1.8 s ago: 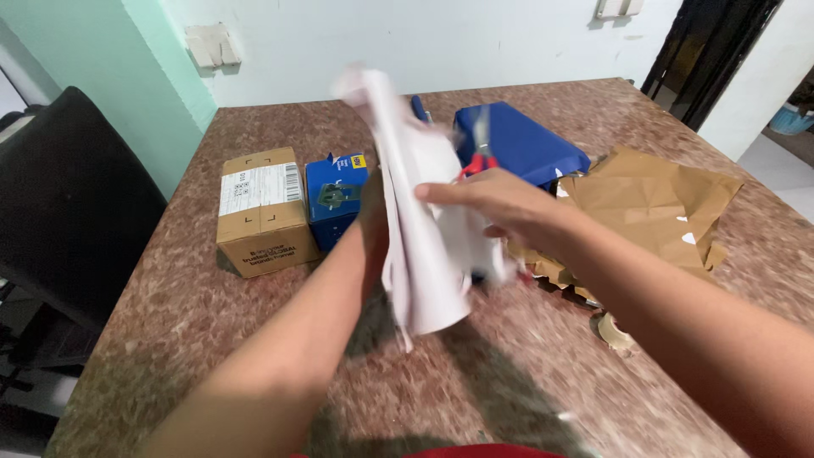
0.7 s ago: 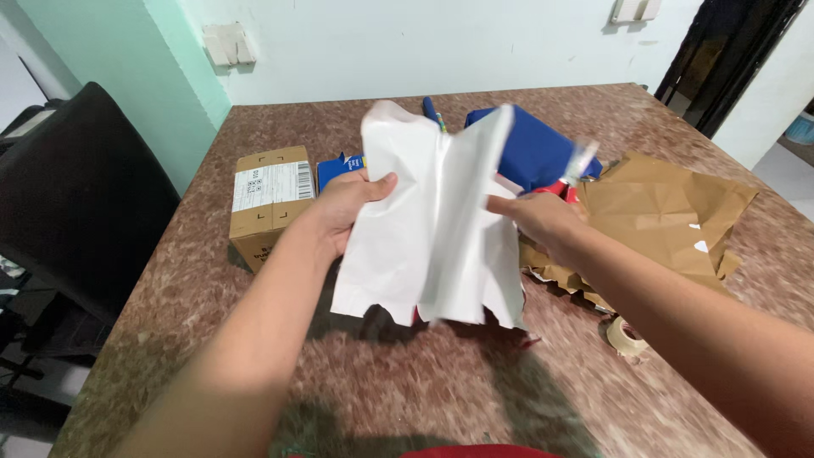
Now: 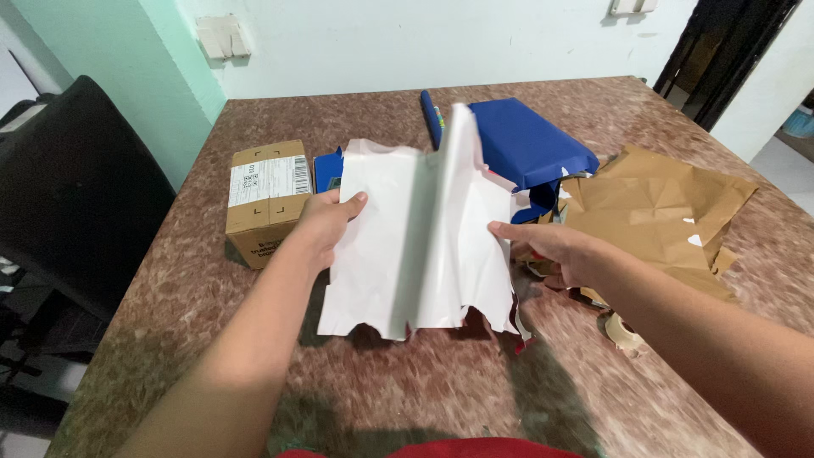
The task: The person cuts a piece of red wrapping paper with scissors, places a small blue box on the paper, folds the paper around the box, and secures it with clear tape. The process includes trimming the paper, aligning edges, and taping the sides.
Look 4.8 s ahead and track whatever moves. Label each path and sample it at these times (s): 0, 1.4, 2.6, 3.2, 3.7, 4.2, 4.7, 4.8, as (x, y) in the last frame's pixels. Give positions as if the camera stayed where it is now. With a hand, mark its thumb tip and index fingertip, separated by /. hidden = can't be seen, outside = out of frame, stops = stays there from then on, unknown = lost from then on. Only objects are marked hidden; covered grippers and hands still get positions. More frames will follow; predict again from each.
red wrapping paper with white back: (426, 242) (437, 196) (403, 184) (267, 202) (209, 210) (226, 197) (239, 191) (237, 192)
red-handled scissors: hidden (626, 183) (587, 149) (422, 97) (295, 183) (307, 185) (323, 179) (324, 179)
left hand: (366, 195)/(373, 202) (303, 183)/(297, 175) (275, 228)/(272, 221) (124, 274)/(127, 269) (103, 286)/(97, 281) (112, 280)/(110, 274) (129, 270)/(131, 263) (130, 268)/(131, 261)
right hand: (496, 229)/(508, 256) (580, 195)/(585, 208) (529, 177)/(545, 189) (385, 124)/(400, 86) (318, 210)/(299, 175) (329, 203)/(312, 181) (340, 194)/(327, 175) (342, 193)/(330, 174)

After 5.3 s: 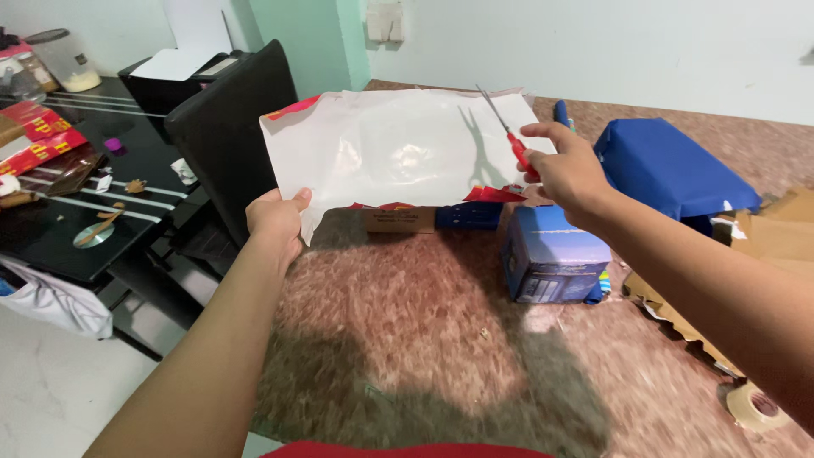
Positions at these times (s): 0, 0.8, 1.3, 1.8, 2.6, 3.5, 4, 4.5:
red wrapping paper with white back: (401, 150) (529, 143) (585, 177) (585, 211) (593, 163) (616, 174) (626, 181) (547, 194)
red-handled scissors: (513, 140) (719, 199) hidden hidden (744, 295) (791, 283) stops
small blue-purple box: (555, 254) (555, 254) (555, 254) (555, 254) (555, 254) (555, 254) (568, 245) (653, 241)
left hand: (306, 190)/(309, 185) (412, 163)/(412, 160) (458, 177)/(462, 177) (461, 196)/(461, 197) (466, 157)/(458, 158) (495, 163)/(497, 162) (508, 180)/(499, 173) (489, 210)/(480, 198)
right hand: (527, 155)/(523, 135) (723, 193)/(738, 186) (766, 214)/(752, 237) (762, 238)/(781, 258) (731, 313)/(775, 311) (584, 250)/(617, 243) (543, 283)/(582, 217) (719, 219)/(681, 218)

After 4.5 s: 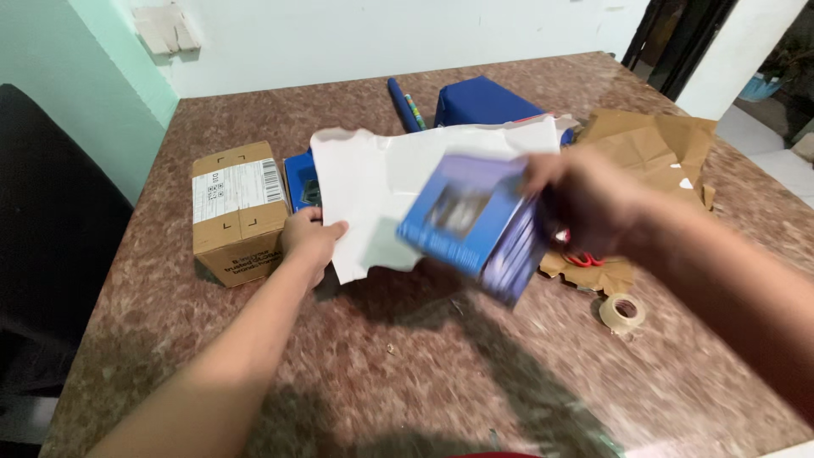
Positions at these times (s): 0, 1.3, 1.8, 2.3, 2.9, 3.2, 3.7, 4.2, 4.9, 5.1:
red wrapping paper with white back: (394, 191) (417, 229) (423, 246) (393, 166) (496, 191) (514, 208) (479, 211) (484, 210) (450, 207) (452, 213)
small blue-purple box: (481, 223) (474, 223) (501, 212) (485, 161) (428, 248) (435, 240) (424, 245) (441, 246) (457, 263) (463, 276)
left hand: (346, 226)/(333, 216) (362, 270)/(371, 248) (359, 270)/(314, 244) (327, 181)/(308, 155) (386, 304)/(376, 263) (374, 296)/(386, 258) (403, 278)/(396, 269) (422, 285)/(419, 252) (406, 225)/(389, 230) (415, 219)/(408, 228)
right hand: (521, 187)/(499, 189) (469, 247)/(496, 185) (504, 211)/(545, 176) (502, 149)/(527, 122) (443, 272)/(448, 203) (447, 271)/(447, 197) (447, 299)/(417, 233) (456, 311)/(433, 234) (498, 308)/(449, 257) (516, 317)/(461, 270)

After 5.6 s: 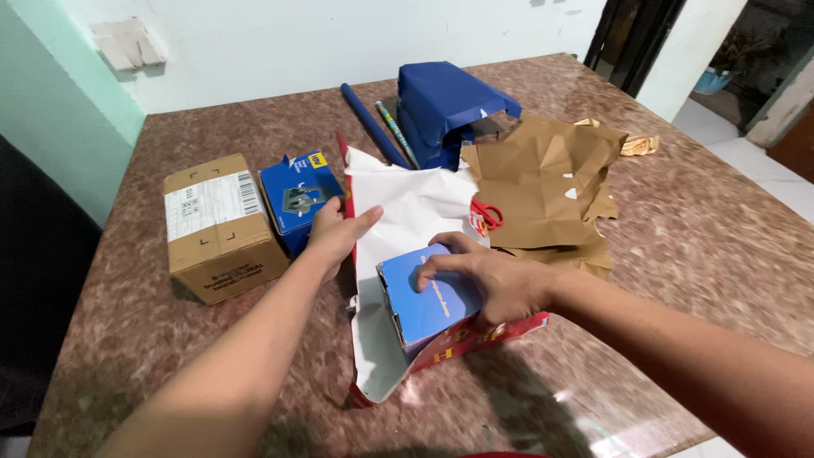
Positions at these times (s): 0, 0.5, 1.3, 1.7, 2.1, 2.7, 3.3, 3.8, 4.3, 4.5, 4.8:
red wrapping paper with white back: (413, 235) (420, 242) (413, 246) (409, 250) (405, 246) (406, 243) (405, 247) (411, 215) (406, 211) stops
small blue-purple box: (430, 299) (425, 310) (425, 310) (425, 310) (425, 310) (425, 310) (425, 310) (415, 295) (423, 287) (415, 278) (416, 281)
crumpled brown paper: (541, 188) (541, 188) (541, 188) (537, 188) (573, 196) stops
left hand: (374, 212)/(367, 200) (360, 195)/(357, 190) (347, 185)/(352, 187) (349, 195)/(344, 188) (350, 182)/(352, 176) (339, 183)/(336, 185) (361, 238)/(327, 222) (366, 269)/(366, 256) (422, 287)/(407, 292) (458, 402)/(444, 364) (442, 454)/(452, 383)
right hand: (482, 332)/(419, 291) (460, 172)/(458, 180) (466, 188)/(468, 172) (492, 224)/(504, 216) (463, 197)/(447, 205) (484, 169)/(472, 180) (434, 206)/(440, 185) (431, 329)/(379, 250) (436, 320)/(387, 242) stops

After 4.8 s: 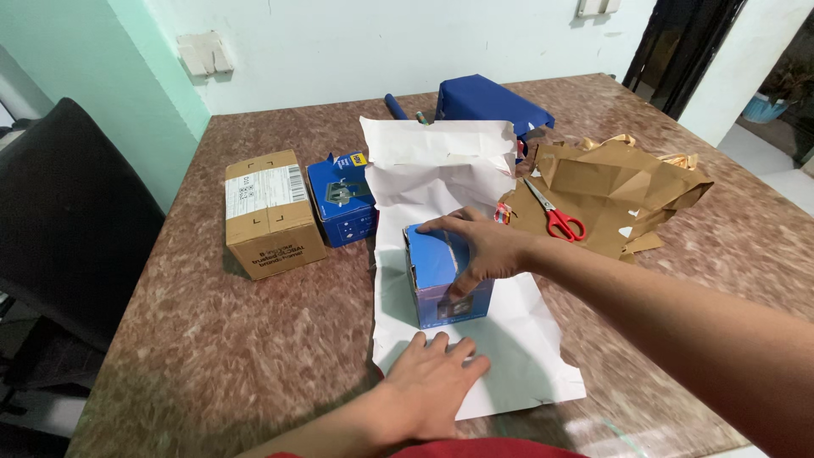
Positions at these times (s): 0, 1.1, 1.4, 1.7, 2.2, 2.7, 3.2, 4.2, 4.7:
red wrapping paper with white back: (443, 206) (444, 203) (446, 205) (445, 205) (446, 205) (446, 209) (445, 207) (452, 211) (462, 211)
small blue-purple box: (448, 272) (445, 247) (443, 245) (445, 249) (445, 249) (451, 252) (452, 248) (459, 252) (457, 254)
left hand: (462, 435)/(476, 370) (450, 285)/(436, 272) (444, 282)/(423, 265) (404, 294)/(401, 275) (421, 285)/(414, 267) (435, 291)/(429, 278) (444, 283)/(426, 274) (443, 289)/(437, 276) (430, 238)/(419, 221)
right hand: (463, 304)/(422, 229) (460, 277)/(435, 231) (470, 290)/(471, 256) (479, 293)/(490, 266) (479, 293)/(490, 269) (486, 291)/(497, 267) (488, 288)/(498, 265) (494, 291)/(500, 271) (490, 296)/(495, 275)

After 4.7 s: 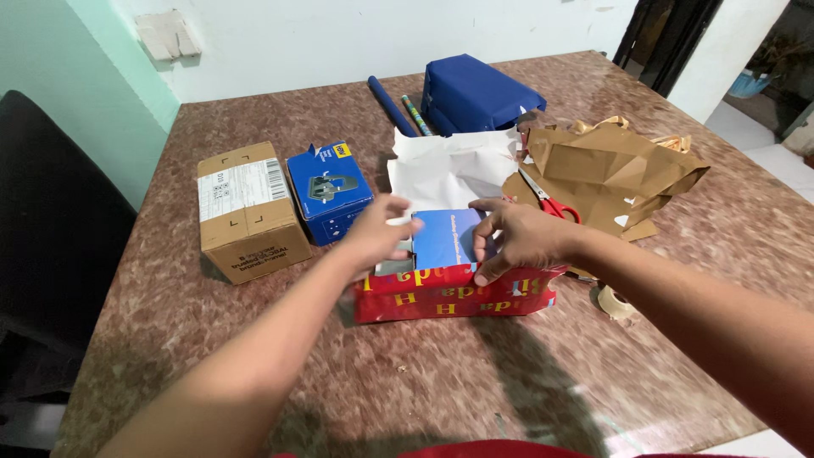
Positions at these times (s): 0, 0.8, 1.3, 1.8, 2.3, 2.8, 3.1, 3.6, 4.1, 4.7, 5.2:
red wrapping paper with white back: (452, 200) (437, 205) (437, 204) (444, 197) (444, 196) (444, 195) (436, 196) (437, 198) (435, 196) (435, 195) (441, 198)
left hand: (420, 229)/(407, 211) (380, 246)/(381, 246) (427, 235)/(407, 229) (431, 262)/(413, 222) (400, 226)/(392, 233) (387, 227)/(386, 227) (384, 225)/(368, 220) (447, 276)/(432, 252) (443, 273)/(428, 258) (441, 272)/(427, 259) (442, 287)/(428, 272)
right hand: (483, 287)/(487, 266) (496, 290)/(494, 267) (492, 290)/(495, 266) (489, 291)/(493, 268) (493, 291)/(490, 269) (494, 280)/(498, 264) (495, 280)/(497, 260) (493, 272)/(498, 257) (486, 275)/(458, 227) (480, 268)/(459, 263) (460, 271)/(466, 262)

